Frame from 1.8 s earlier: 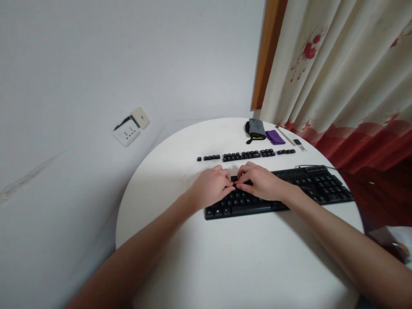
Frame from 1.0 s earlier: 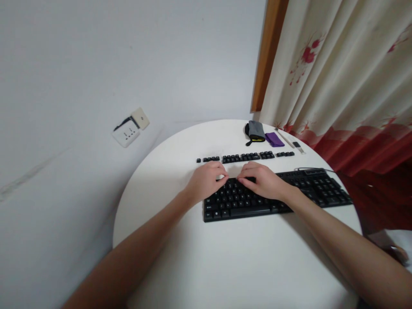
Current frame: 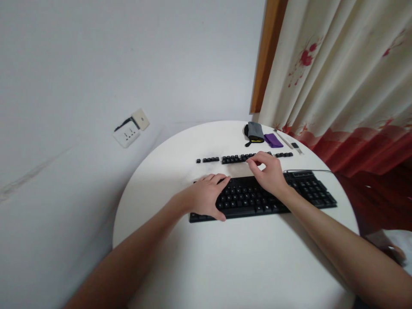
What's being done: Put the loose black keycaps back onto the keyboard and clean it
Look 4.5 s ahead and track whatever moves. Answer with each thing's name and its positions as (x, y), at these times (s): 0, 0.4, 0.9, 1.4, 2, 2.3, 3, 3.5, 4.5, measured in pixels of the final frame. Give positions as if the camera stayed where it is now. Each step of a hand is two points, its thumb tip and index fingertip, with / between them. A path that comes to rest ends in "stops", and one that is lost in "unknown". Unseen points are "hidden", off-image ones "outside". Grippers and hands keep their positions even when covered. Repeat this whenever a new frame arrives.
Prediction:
small black keycap: hidden hidden hidden hidden hidden (224, 168) (228, 178) (227, 185) (229, 187)
small black keycap: hidden hidden hidden hidden hidden (227, 166) (234, 176) (231, 184) (232, 187)
left hand: (225, 221)/(233, 180) (219, 168)/(221, 166) (220, 167)/(223, 162) (225, 167)/(224, 166) (222, 167)/(224, 169) (223, 167)/(224, 168) (229, 180)/(231, 180) (227, 187)/(231, 187) (228, 190)/(230, 191)
right hand: (251, 161)/(248, 166) (247, 163)/(245, 168) (241, 174)/(241, 179) (241, 173)/(241, 177) (231, 162)/(231, 164) (228, 167)/(230, 168) (237, 176)/(235, 175) (235, 185)/(232, 186) (234, 188)/(233, 192)

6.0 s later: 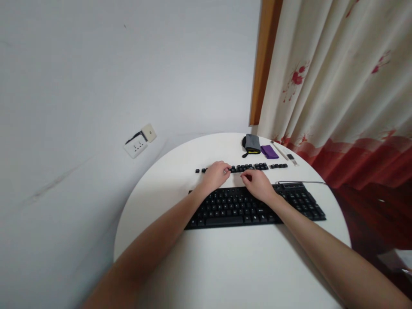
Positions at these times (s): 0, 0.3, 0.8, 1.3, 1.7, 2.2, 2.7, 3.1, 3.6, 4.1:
small black keycap: (233, 171) (232, 171) (229, 171) (230, 175) (229, 174) (232, 187) (233, 195) (234, 195) hidden hidden
small black keycap: (238, 171) (238, 171) (235, 170) (239, 177) (249, 177) (241, 183) (240, 191) (239, 195) hidden hidden
left hand: (228, 171)/(231, 169) (227, 173)/(230, 171) (227, 174)/(229, 174) (227, 174)/(229, 176) (227, 175)/(229, 176) (231, 188)/(234, 188) (232, 195)/(234, 197) (232, 196)/(234, 198) stops
right hand: (243, 177)/(240, 179) (242, 178)/(239, 176) (234, 172)/(233, 173) (235, 177)/(234, 180) (246, 179)/(246, 180) (243, 183)/(240, 183) (239, 190)/(237, 193) (237, 195)/(236, 197) (238, 196)/(238, 199) (238, 196)/(241, 201)

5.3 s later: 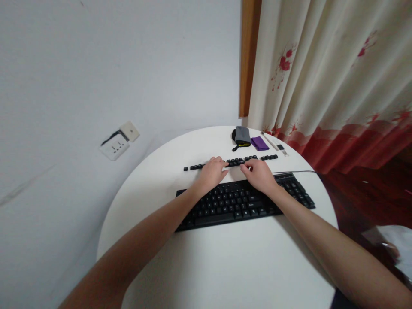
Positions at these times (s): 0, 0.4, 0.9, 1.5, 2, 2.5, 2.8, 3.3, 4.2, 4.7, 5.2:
small black keycap: hidden (223, 175) (221, 180) (231, 187) (232, 190) (233, 190) hidden hidden hidden hidden hidden
small black keycap: (232, 164) (231, 165) (233, 172) (239, 175) (238, 188) (238, 188) (237, 187) (237, 188) hidden hidden hidden
left hand: (227, 171)/(228, 166) (224, 175)/(224, 176) (221, 180)/(223, 180) (231, 188)/(235, 189) (232, 191)/(235, 192) (233, 191)/(235, 193) (233, 191)/(235, 193) (232, 190)/(235, 193) (232, 192)/(231, 197) (230, 188)/(231, 192) (226, 170)/(229, 169)
right hand: (241, 165)/(244, 173) (236, 170)/(233, 165) (233, 171)/(232, 172) (239, 173)/(239, 175) (238, 188)/(237, 189) (238, 188)/(237, 189) (239, 189)/(235, 189) (240, 188)/(235, 190) (250, 187)/(237, 195) (250, 172)/(240, 177) (249, 168)/(243, 161)

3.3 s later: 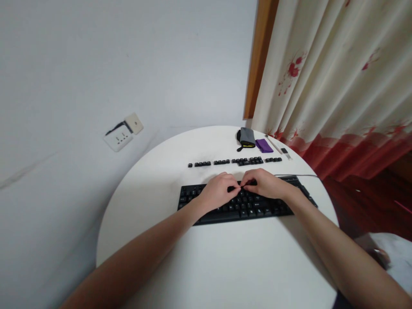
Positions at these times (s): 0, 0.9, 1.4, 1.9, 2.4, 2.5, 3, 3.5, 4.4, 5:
wide black keycap: (243, 164) (243, 164) (243, 164) (243, 164) (244, 165) (245, 167) (246, 171) (250, 184) (252, 186) hidden
small black keycap: hidden hidden hidden hidden hidden hidden (252, 162) (250, 165) (256, 185) (254, 187)
left hand: (239, 189)/(241, 191) (239, 191)/(237, 195) (237, 186)/(238, 190) (233, 168)/(236, 168) (240, 165)/(240, 164) (240, 168)/(239, 166) (244, 177)/(247, 176) (249, 188)/(251, 188) (248, 188)/(252, 190) (248, 188)/(252, 192)
right hand: (247, 186)/(241, 189) (257, 186)/(243, 194) (257, 172)/(246, 176) (254, 168)/(248, 161) (251, 168)/(245, 165) (250, 169)/(246, 169) (250, 171)/(249, 171) (253, 165)/(252, 164) (258, 188)/(256, 187) (258, 188)/(256, 187)

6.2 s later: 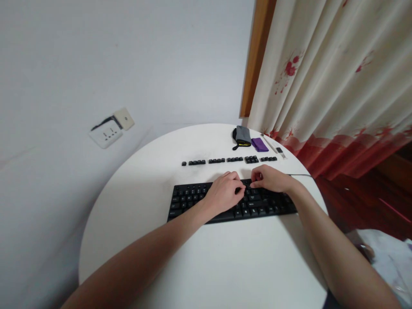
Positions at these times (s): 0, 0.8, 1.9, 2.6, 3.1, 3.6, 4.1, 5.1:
black keyboard: (240, 200) (234, 199) (216, 201) stops
small black keycap: (252, 161) (252, 161) hidden (254, 161) (254, 163) (252, 163) (248, 181) (248, 182)
left hand: (244, 188)/(245, 192) (258, 221)/(261, 184) (248, 163)/(249, 160) (247, 166)/(248, 167) (245, 180)/(247, 180) (244, 186)/(246, 188) stops
right hand: (251, 185)/(255, 184) (266, 150)/(265, 156) (257, 160)/(252, 158) (255, 162)/(252, 159) (255, 164)/(253, 163) (252, 164)/(250, 163) (249, 183)/(248, 183) (248, 183)/(247, 185)

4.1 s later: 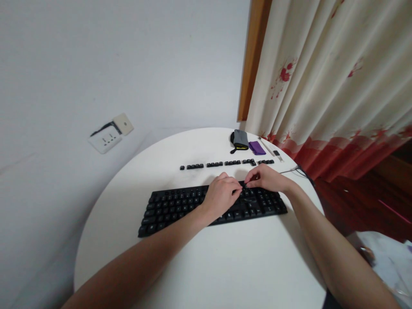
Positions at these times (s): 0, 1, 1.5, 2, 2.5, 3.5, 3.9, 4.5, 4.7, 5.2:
small black keycap: (254, 164) (254, 164) (254, 164) (254, 164) (254, 166) (249, 186) (248, 185) hidden hidden hidden
left hand: (241, 189)/(243, 192) (239, 190)/(243, 193) (231, 191)/(243, 192) stops
right hand: (247, 186)/(246, 186) (245, 186)/(245, 188) (245, 186)/(245, 185) (260, 161)/(256, 161) (257, 167)/(255, 165) (251, 187)/(248, 186) (250, 185)/(249, 188) (260, 161)/(258, 164) (276, 154)/(272, 152) (262, 163)/(258, 160)

